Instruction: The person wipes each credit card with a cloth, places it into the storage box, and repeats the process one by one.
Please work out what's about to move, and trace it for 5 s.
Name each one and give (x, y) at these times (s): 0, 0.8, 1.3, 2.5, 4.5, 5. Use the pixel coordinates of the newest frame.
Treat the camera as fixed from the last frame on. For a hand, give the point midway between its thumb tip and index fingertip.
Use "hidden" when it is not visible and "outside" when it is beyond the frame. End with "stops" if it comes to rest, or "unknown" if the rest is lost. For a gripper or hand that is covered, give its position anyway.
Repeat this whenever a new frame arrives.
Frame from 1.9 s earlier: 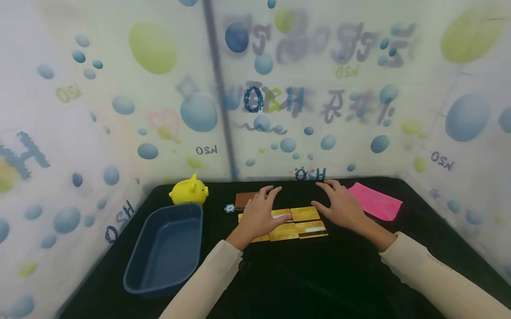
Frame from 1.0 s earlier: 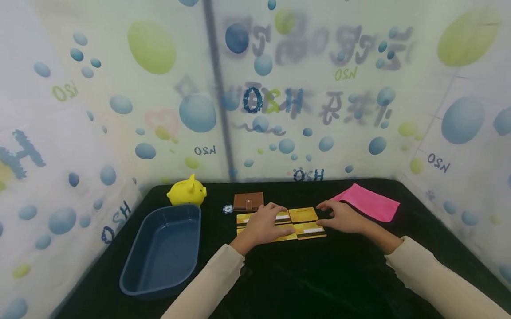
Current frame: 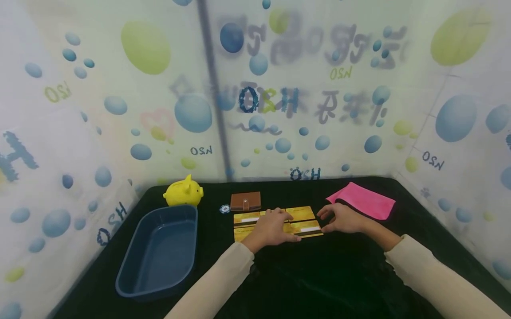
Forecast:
left hand: (293, 229) (293, 231) (292, 232) (294, 224) (301, 213) (303, 212)
right hand: (315, 223) (321, 217) (329, 212) (350, 204) (379, 204) (377, 198)

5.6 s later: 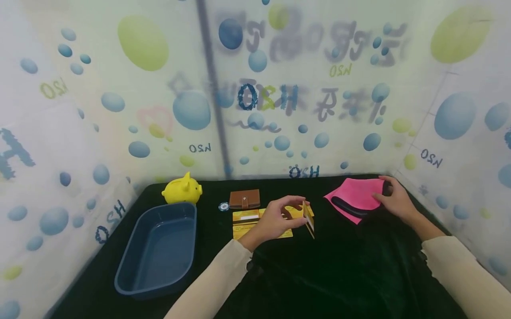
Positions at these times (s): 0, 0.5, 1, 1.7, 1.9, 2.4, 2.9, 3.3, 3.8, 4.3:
gold credit card: (308, 219) (308, 217) (303, 205) (296, 200) (297, 202) (298, 197) (301, 199) (302, 200) (302, 200) hidden
pink cloth with black band: (355, 198) (353, 195) (349, 191) (336, 201) (330, 205) (327, 207) (324, 211) (322, 215) (320, 217) (320, 223)
left hand: (302, 209) (300, 207) (294, 198) (289, 194) (290, 195) (291, 193) (296, 195) (298, 199) (299, 201) (301, 205)
right hand: (372, 185) (370, 180) (363, 174) (348, 181) (344, 184) (339, 185) (332, 190) (326, 197) (317, 201) (313, 205)

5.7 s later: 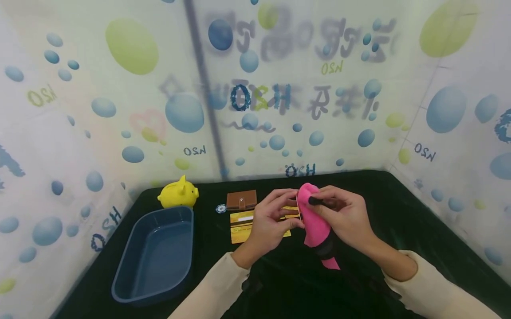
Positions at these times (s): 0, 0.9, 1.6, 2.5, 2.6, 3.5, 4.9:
left hand: (298, 208) (298, 214) (299, 218) (301, 223) (300, 223) (292, 215) (281, 205)
right hand: (307, 203) (307, 204) (309, 204) (312, 200) (312, 200) (315, 195) (316, 195)

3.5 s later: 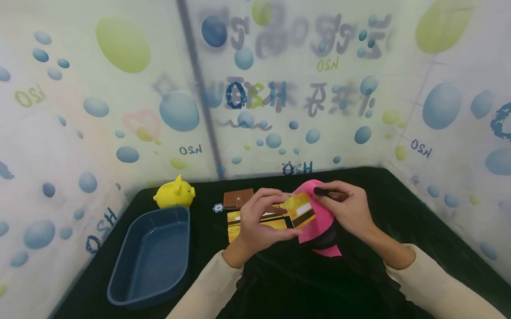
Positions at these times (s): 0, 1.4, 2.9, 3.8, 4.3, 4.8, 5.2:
gold credit card: (300, 211) (295, 200) (285, 189) (289, 186) (288, 188) (285, 195) (287, 198)
left hand: (288, 214) (277, 204) (270, 184) (274, 186) (276, 188) (278, 192) (282, 195)
right hand: (311, 193) (313, 194) (317, 190) (318, 189) (322, 186) (322, 184) (316, 185)

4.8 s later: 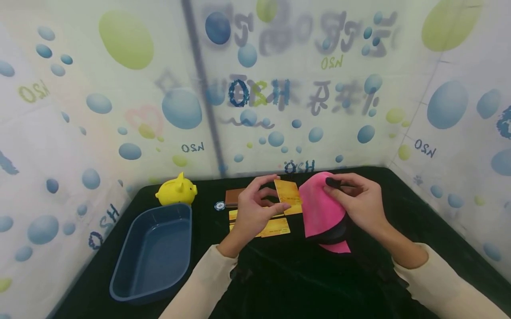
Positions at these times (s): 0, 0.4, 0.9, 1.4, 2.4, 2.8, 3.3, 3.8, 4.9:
gold credit card: (287, 193) (289, 197) (288, 197) (290, 199) (294, 202) (295, 203) (297, 205) (300, 207) (301, 209)
pink cloth with black band: (323, 211) (320, 213) (315, 216) (314, 219) (310, 224) stops
left hand: (281, 191) (285, 194) (288, 195) (291, 197) (294, 200) (295, 201) (296, 203) (299, 204) (300, 207)
right hand: (325, 183) (319, 184) (314, 191) (310, 196) (302, 201) stops

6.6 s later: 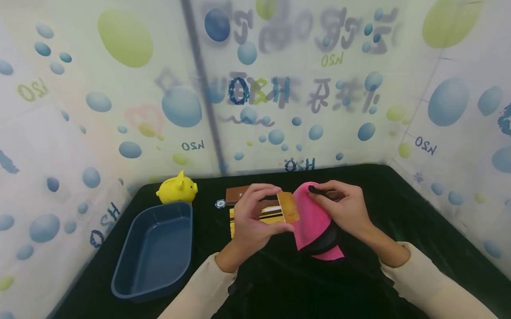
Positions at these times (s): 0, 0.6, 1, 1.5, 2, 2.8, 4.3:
gold credit card: (288, 207) (268, 203) (257, 202) (238, 200) (219, 194) (199, 193) (171, 203)
left hand: (281, 208) (259, 203) (245, 203) (224, 203) (206, 198) (184, 198) (158, 208)

